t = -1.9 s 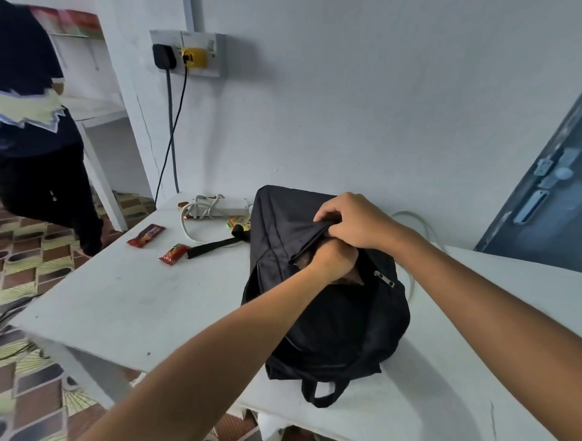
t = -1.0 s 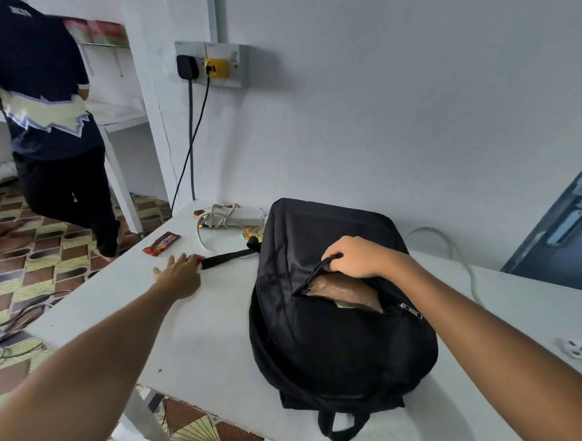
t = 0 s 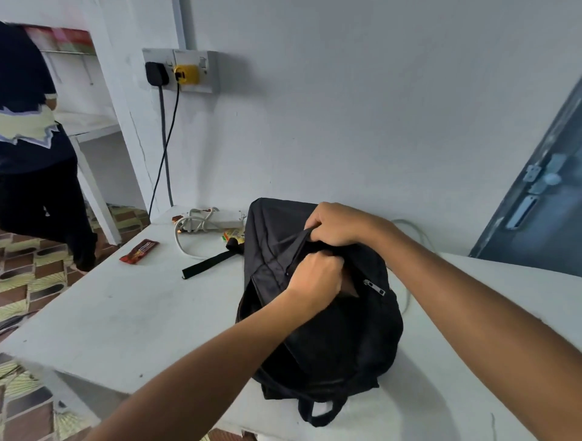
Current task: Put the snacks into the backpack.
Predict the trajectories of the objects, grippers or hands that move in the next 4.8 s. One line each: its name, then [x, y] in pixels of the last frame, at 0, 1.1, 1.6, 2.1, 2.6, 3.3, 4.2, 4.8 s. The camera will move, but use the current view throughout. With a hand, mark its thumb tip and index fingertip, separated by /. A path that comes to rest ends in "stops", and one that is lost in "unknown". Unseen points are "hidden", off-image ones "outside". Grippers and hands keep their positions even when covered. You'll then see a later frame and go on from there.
black backpack: [320, 305] [326, 296] [324, 291] [309, 293] [313, 297] [322, 300] [327, 302] [319, 293]
dark red snack bar: [139, 252] [139, 252] [139, 252] [147, 248] [179, 244] [346, 271] hidden hidden
left hand: [335, 265]/[332, 270] [359, 309]/[366, 292] [174, 255]/[176, 246] [144, 258]/[144, 255] [174, 253]/[176, 251] [324, 280]/[322, 281] [322, 284]/[309, 278] [223, 230]/[227, 233]
right hand: [317, 236]/[319, 236] [303, 251]/[297, 251] [287, 274]/[274, 259] [278, 274]/[265, 261] [279, 274]/[268, 262] [297, 238]/[288, 241] [301, 243]/[296, 246] [286, 265]/[280, 240]

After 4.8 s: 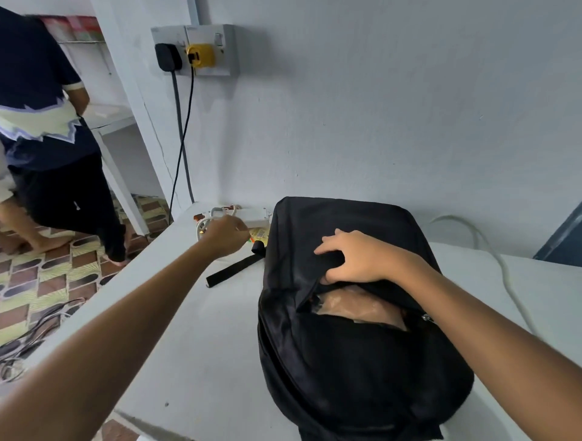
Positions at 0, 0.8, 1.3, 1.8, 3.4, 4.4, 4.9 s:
black backpack: [359, 314] [354, 308] [356, 310] [360, 311] [369, 325] [366, 322] [360, 316]
yellow snack packet: [259, 235] [265, 238] [267, 236] [257, 214] hidden hidden hidden
left hand: [245, 234]/[250, 238] [267, 235]/[258, 236] [259, 241]/[255, 244] [242, 218]/[233, 228] [394, 301]/[380, 289] [381, 297]/[367, 290] [388, 342]/[378, 313]
right hand: [320, 280]/[311, 248] [319, 275]/[310, 252] [319, 276]/[310, 255] [320, 276]/[313, 259] [352, 245]/[353, 249] [350, 275]/[362, 275] [346, 294]/[351, 288]

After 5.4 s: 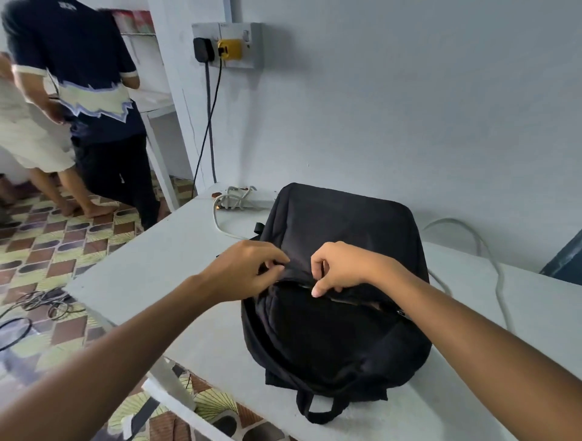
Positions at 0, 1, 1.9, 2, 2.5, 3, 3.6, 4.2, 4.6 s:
black backpack: [338, 291] [310, 220] [310, 220] [310, 220] [310, 220] [335, 297] [335, 292] stops
brown Siip snack packet: [217, 195] [215, 187] [231, 193] [226, 187] [253, 188] [311, 260] [355, 283] [369, 284] [374, 289]
white power strip with cord: [247, 200] [234, 198] [233, 214] [232, 207] [236, 217] stops
left hand: [280, 264]/[287, 262] [207, 195]/[216, 190] [223, 189]/[231, 184] [220, 183]/[228, 176] [247, 184]/[248, 170] [305, 258]/[306, 237] [345, 296]/[344, 263] [359, 277]/[350, 282] [361, 268]/[351, 264]
right hand: [312, 294]/[318, 281] [241, 210]/[235, 186] [231, 214]/[221, 198] [232, 205]/[225, 190] [307, 250]/[305, 236] [365, 246]/[354, 247] [362, 237]/[359, 243] [367, 242]/[364, 250] [367, 249]/[360, 251]

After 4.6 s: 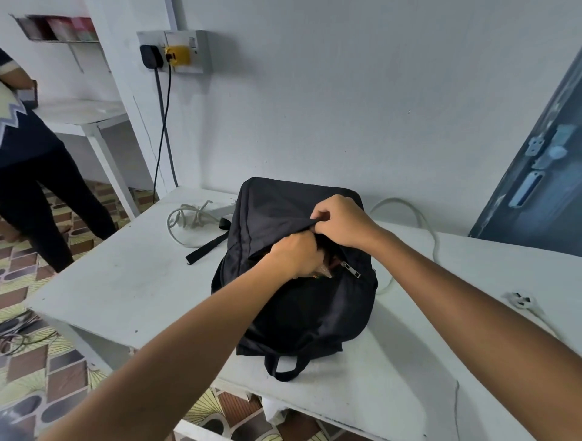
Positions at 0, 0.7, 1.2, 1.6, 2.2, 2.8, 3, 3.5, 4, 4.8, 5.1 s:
brown Siip snack packet: [329, 262] [296, 255] hidden hidden hidden hidden hidden hidden hidden hidden hidden
clear-wrapped brown snack: [318, 271] [306, 267] [305, 269] [304, 271] [298, 273] [298, 273] [298, 273] [298, 273] hidden hidden hidden
left hand: [317, 245]/[309, 243] [320, 292]/[325, 282] [321, 287]/[317, 277] [316, 284]/[312, 286] [327, 275]/[316, 272] [356, 277]/[351, 276] [361, 274]/[357, 276] [341, 276]/[335, 289] [225, 279]/[219, 290] [229, 296]/[231, 298] [229, 296]/[230, 298]
right hand: [319, 227]/[313, 229] [325, 245]/[328, 245] [354, 272]/[343, 267] [360, 284]/[347, 273] [357, 285]/[353, 279] [359, 271]/[358, 265] [376, 270]/[365, 264] [355, 287]/[350, 281] stops

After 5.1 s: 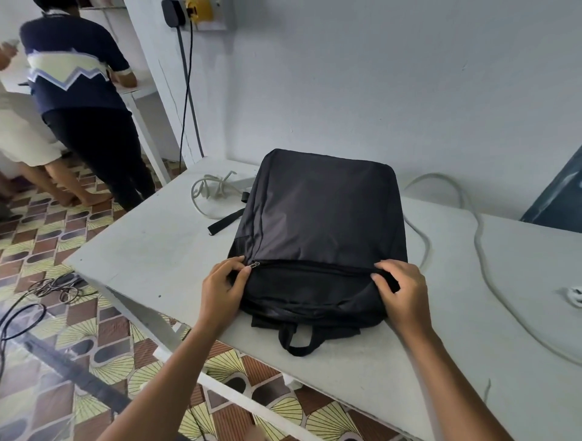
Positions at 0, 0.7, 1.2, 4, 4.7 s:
black backpack: [320, 244] [316, 243] [324, 210] [545, 319] [522, 312]
left hand: [248, 269]/[249, 271] [268, 212]/[272, 221] [275, 169]/[277, 169] [466, 239]/[469, 242] [462, 240]/[466, 242]
right hand: [377, 272]/[377, 265] [366, 222]/[371, 225] [390, 179]/[393, 175] outside outside

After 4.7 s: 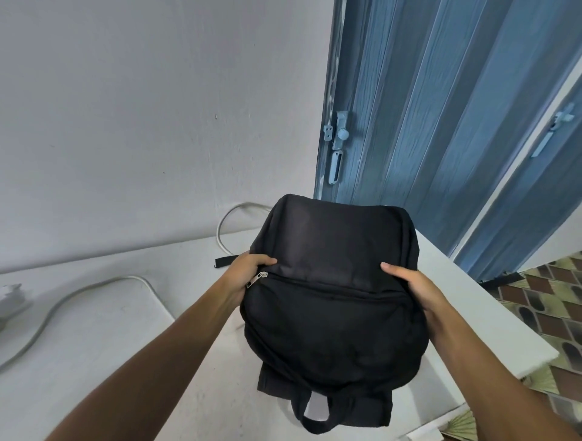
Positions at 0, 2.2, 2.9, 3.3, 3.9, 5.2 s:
black backpack: [335, 300] [387, 275] [386, 280] [385, 283] [388, 278] [353, 297]
right hand: [379, 265]/[374, 264] [441, 237]/[423, 237] unknown

